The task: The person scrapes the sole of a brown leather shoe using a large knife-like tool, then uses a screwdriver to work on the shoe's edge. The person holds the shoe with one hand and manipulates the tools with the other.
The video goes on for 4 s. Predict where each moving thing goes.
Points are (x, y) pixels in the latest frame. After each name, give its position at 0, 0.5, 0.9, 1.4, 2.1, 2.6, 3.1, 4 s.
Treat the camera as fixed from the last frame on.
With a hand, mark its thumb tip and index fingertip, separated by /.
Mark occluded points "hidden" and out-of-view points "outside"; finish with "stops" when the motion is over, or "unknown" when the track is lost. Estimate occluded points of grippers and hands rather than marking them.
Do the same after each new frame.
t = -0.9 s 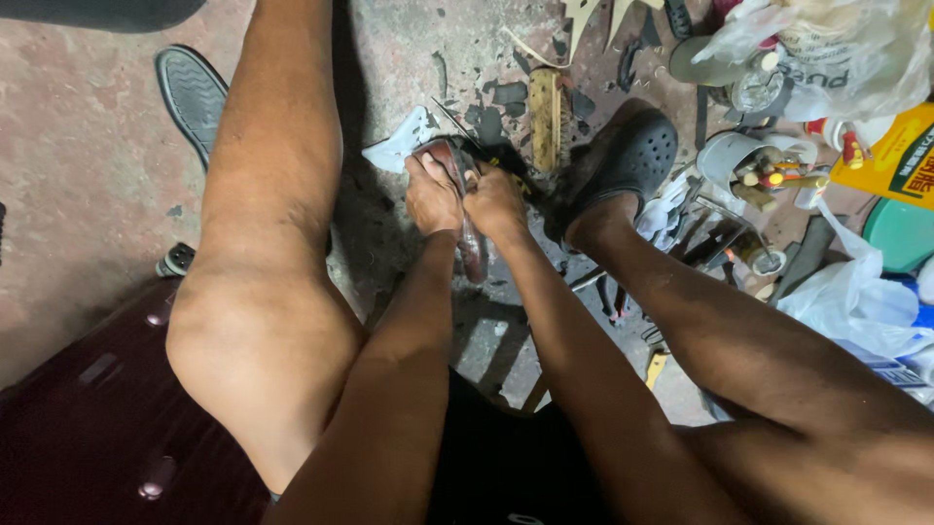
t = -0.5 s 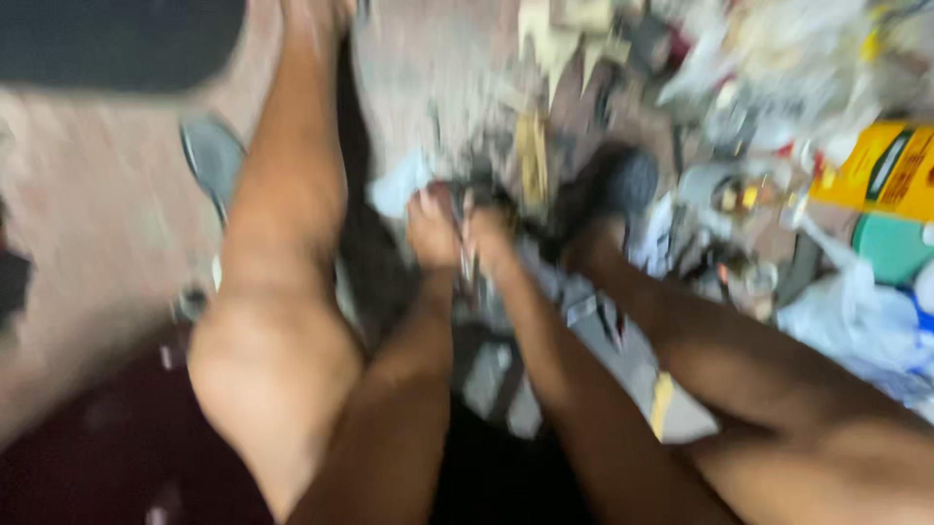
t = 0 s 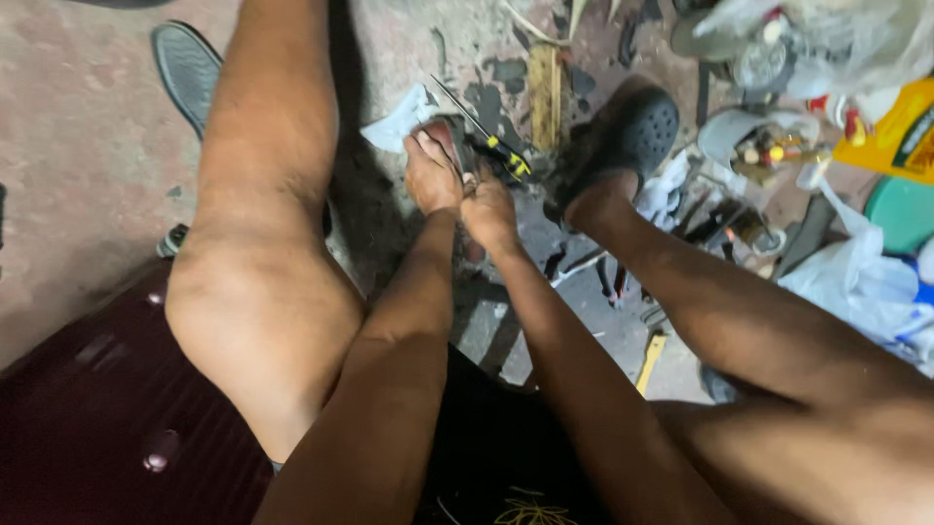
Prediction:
brown leather shoe: (454, 175) (463, 160) (478, 185) (466, 189) (479, 188) (472, 189) (460, 165) (470, 180)
large knife-like tool: (479, 172) (479, 156) (507, 158) (490, 181) (493, 174) (491, 179) (477, 155) (489, 160)
left hand: (418, 90)/(405, 99) (423, 50)/(404, 73) (439, 55)/(419, 70) (425, 94)/(407, 99) (439, 57)/(418, 72) (443, 69)/(422, 80) (428, 77)/(414, 90) (442, 77)/(428, 85)
right hand: (446, 124)/(452, 106) (455, 150)/(456, 140) (473, 142)/(464, 153) (464, 160)/(460, 155) (464, 145)/(473, 176) (462, 144)/(464, 146) (451, 148)/(451, 119) (468, 139)/(470, 115)

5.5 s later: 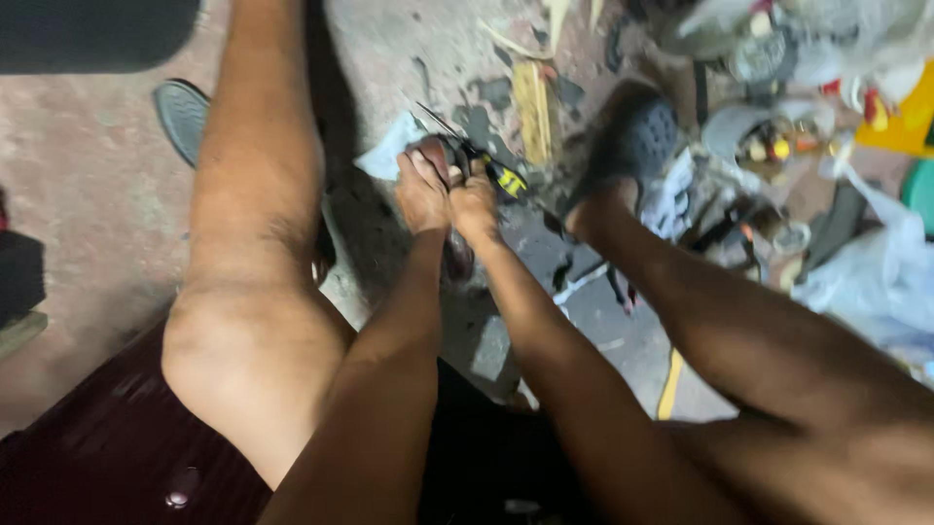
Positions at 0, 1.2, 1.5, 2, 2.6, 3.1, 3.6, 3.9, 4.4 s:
brown leather shoe: (448, 182) (452, 196) (456, 198) (457, 218) (450, 222) (419, 284) (395, 473) (396, 486) (402, 484)
large knife-like tool: (464, 160) (474, 183) (480, 187) (485, 200) (521, 250) hidden hidden hidden hidden
left hand: (409, 77)/(398, 89) (415, 117)/(406, 118) (423, 107)/(413, 114) (429, 102)/(426, 117) (356, 126)/(402, 90) (306, 229)/(353, 203) (268, 454)/(348, 418) (273, 505)/(347, 455) outside/(353, 476)
right hand: (435, 114)/(458, 86) (444, 165)/(466, 140) (449, 164)/(457, 149) (448, 180)/(450, 179) (496, 226)/(524, 188) (461, 327)/(482, 240) (444, 487)/(475, 446) (438, 480)/(469, 430) (486, 454)/(472, 395)

